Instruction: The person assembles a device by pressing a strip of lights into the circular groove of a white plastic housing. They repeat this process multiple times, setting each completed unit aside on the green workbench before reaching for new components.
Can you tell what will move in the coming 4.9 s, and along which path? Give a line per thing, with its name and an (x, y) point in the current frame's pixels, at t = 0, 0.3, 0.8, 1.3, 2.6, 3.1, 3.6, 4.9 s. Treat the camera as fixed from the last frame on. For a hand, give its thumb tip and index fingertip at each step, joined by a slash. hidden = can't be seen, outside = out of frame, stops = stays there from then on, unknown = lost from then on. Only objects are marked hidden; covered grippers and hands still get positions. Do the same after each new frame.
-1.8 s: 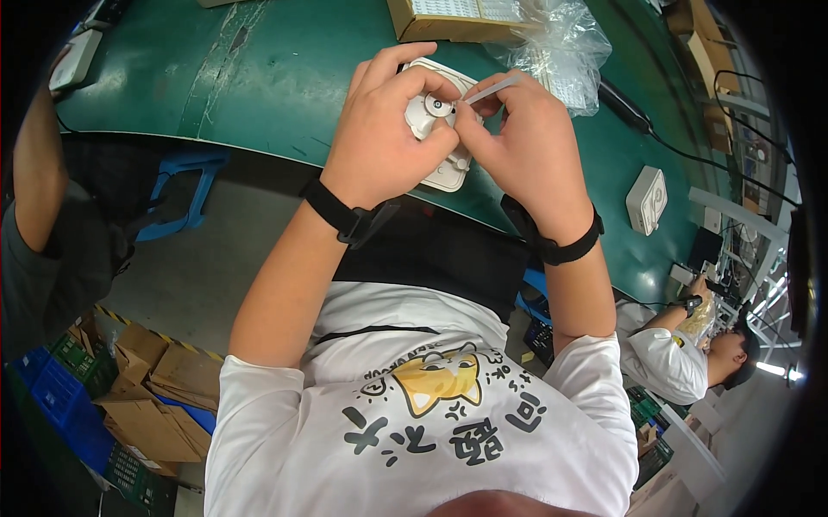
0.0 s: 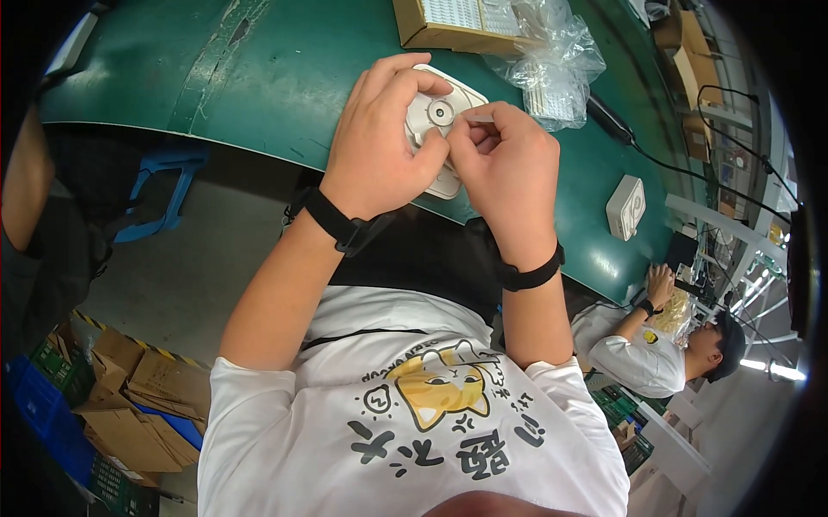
white square plastic housing: (440, 132) (442, 130) (441, 138) (456, 149) (437, 155) (436, 149) (440, 157) (425, 135)
thin white LED strip: (479, 118) (481, 120) (499, 118) (501, 113) (433, 133) (436, 143) (438, 153) hidden
left hand: (429, 128)/(440, 93) (432, 126)/(442, 91) (438, 144)/(438, 109) (464, 168)/(453, 124) (421, 203)/(428, 155) (418, 206)/(436, 133) (419, 210)/(439, 143) (419, 139)/(424, 137)
right hand: (455, 125)/(466, 121) (459, 122)/(467, 121) (468, 125)/(469, 123) (475, 140)/(478, 133) (459, 155)/(448, 133) (422, 179)/(435, 173) (468, 157)/(478, 147) (456, 155)/(468, 134)

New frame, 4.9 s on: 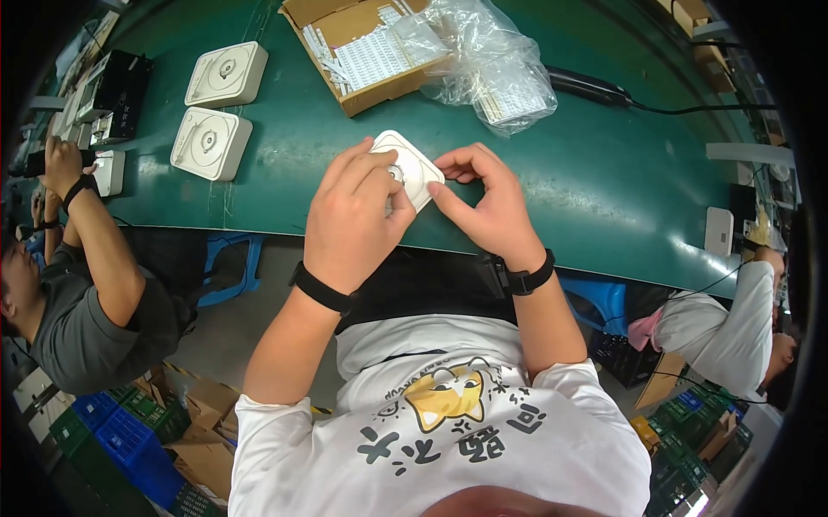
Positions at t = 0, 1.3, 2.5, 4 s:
white square plastic housing: (395, 184) (411, 160) (386, 161) (713, 212)
white square plastic housing: (211, 143) (211, 143) (211, 143) (270, 160)
left hand: (390, 189)/(389, 188) (401, 193)/(395, 148) (399, 196)/(398, 150) (287, 182)/(234, 142)
right hand: (432, 190)/(438, 167) (429, 196)/(423, 178) (419, 184)/(425, 157) (412, 78)/(406, 63)

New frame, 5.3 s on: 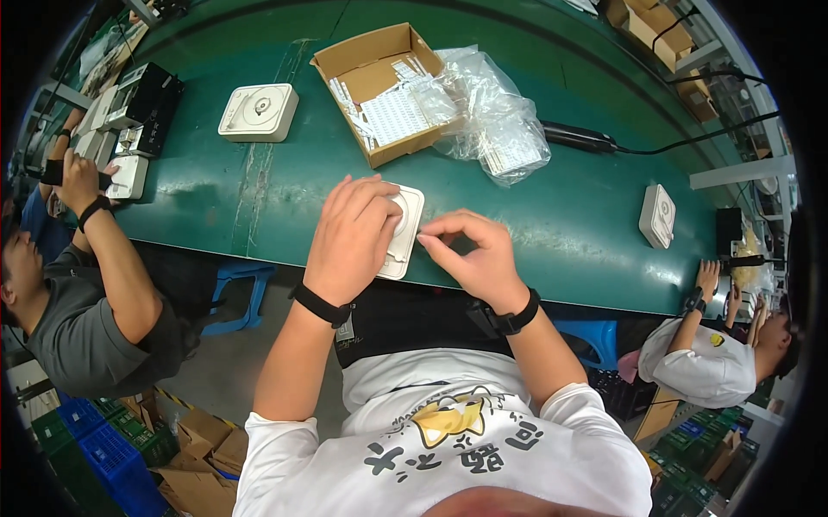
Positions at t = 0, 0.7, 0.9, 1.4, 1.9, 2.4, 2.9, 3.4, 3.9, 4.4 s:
thin white LED strip: (436, 238) (433, 260) (433, 258) (447, 226) (448, 207) (436, 209) (434, 204) stops
right hand: (428, 238)/(430, 229) (411, 261)/(408, 254) (409, 261)/(406, 252) (425, 228)/(422, 212) (428, 211)/(427, 202) (418, 214)/(420, 204) stops

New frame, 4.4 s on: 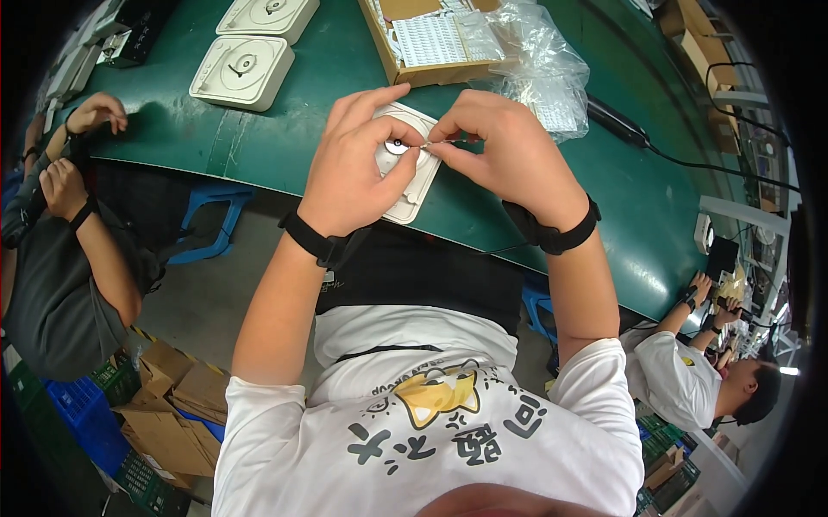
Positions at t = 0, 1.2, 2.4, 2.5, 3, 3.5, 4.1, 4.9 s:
white square plastic housing: (399, 163) (398, 163) (399, 165) (397, 164) (399, 161) (401, 165) (406, 161) (430, 175)
thin white LED strip: (454, 142) (454, 144) (434, 144) (434, 144) (435, 140) (430, 146) (438, 144) (477, 143)
left hand: (409, 153)/(410, 142) (410, 151)/(407, 143) (411, 153)/(406, 145) (411, 152)/(406, 146) (410, 152)/(407, 143) (411, 149)/(409, 144) (417, 149)/(418, 143) (437, 168)/(435, 153)
right hand: (438, 147)/(442, 137) (438, 148)/(445, 138) (433, 151)/(437, 140) (432, 151)/(436, 140) (434, 153)/(440, 140) (439, 149)/(444, 141) (442, 150)/(449, 143) (451, 154)/(462, 148)

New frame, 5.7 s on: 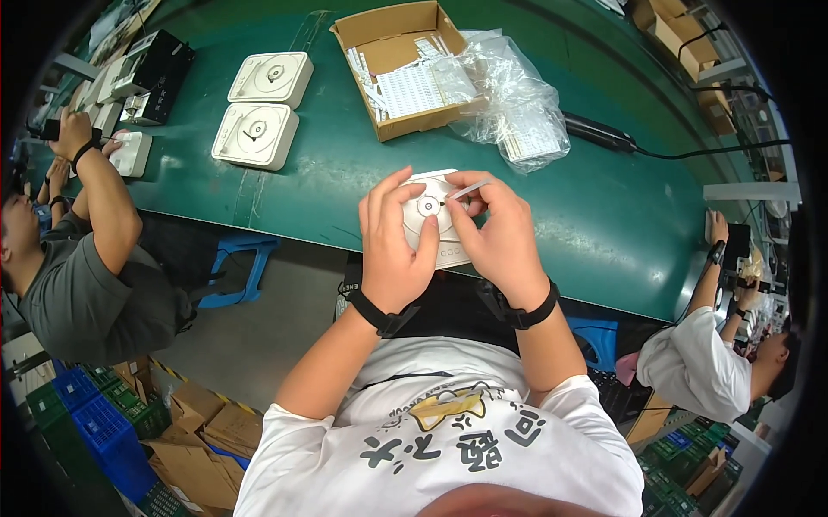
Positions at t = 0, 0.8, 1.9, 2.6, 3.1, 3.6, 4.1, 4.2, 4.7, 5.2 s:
white square plastic housing: (436, 220) (431, 220) (428, 221) (433, 221) (434, 220) (421, 213) (413, 212) (412, 211) (416, 204) (588, 225)
thin white LED strip: (467, 190) (402, 200) (423, 208) (426, 216) (427, 213) (427, 210) (423, 206) (422, 205) (418, 202) hidden
left hand: (428, 221)/(419, 188) (411, 206)/(404, 198) (434, 269)/(420, 200) (434, 268)/(423, 201) (429, 266)/(428, 216) (420, 252)/(421, 209) (411, 215)/(410, 211) (411, 218)/(410, 212) (419, 208)/(419, 183) (254, 161)/(232, 143)
right hand: (447, 205)/(449, 179) (452, 210)/(435, 189) (430, 221)/(438, 211) (448, 225)/(454, 213) (443, 216)/(447, 202) (443, 214)/(457, 200) (445, 212)/(465, 207) (446, 212)/(465, 208) (434, 230)/(454, 202) (550, 245)/(579, 202)

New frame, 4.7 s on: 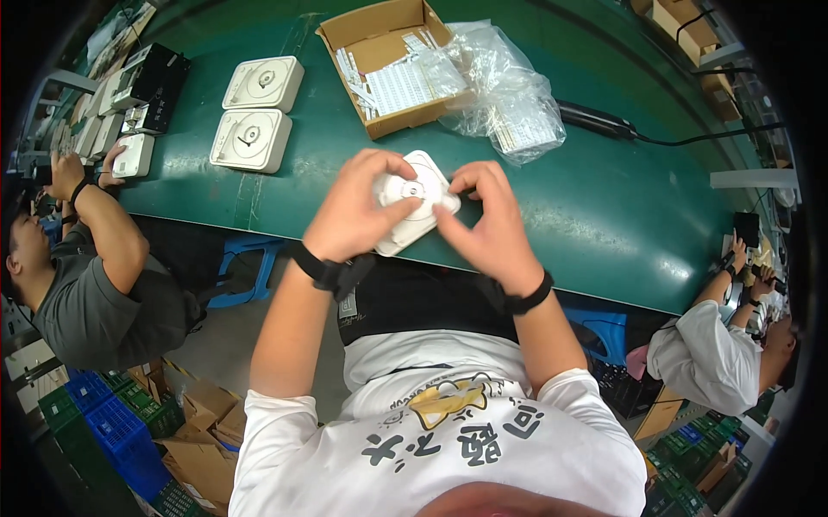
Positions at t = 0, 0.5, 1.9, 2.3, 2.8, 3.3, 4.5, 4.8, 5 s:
white square plastic housing: (409, 202) (588, 216) (644, 216) (644, 216) (644, 216) (644, 216) (644, 216) hidden hidden
white square plastic housing: (251, 140) (252, 142) (388, 192) (414, 196) stops
thin white LED strip: hidden hidden (390, 51) (472, 122) (492, 197) (469, 174) (470, 182) (477, 177) (480, 172)
left hand: (414, 205)/(413, 180) (251, 167)/(229, 150) (387, 196)/(382, 184) (419, 190)/(413, 184) (429, 188)/(423, 185) (431, 187)/(429, 179) (433, 188)/(434, 181) stops
right hand: (429, 226)/(448, 198) (550, 238)/(577, 193) (389, 41)/(395, 41) (476, 107)/(480, 103) (514, 212)/(519, 198) (485, 207)/(490, 202) (453, 185)/(450, 171) stops

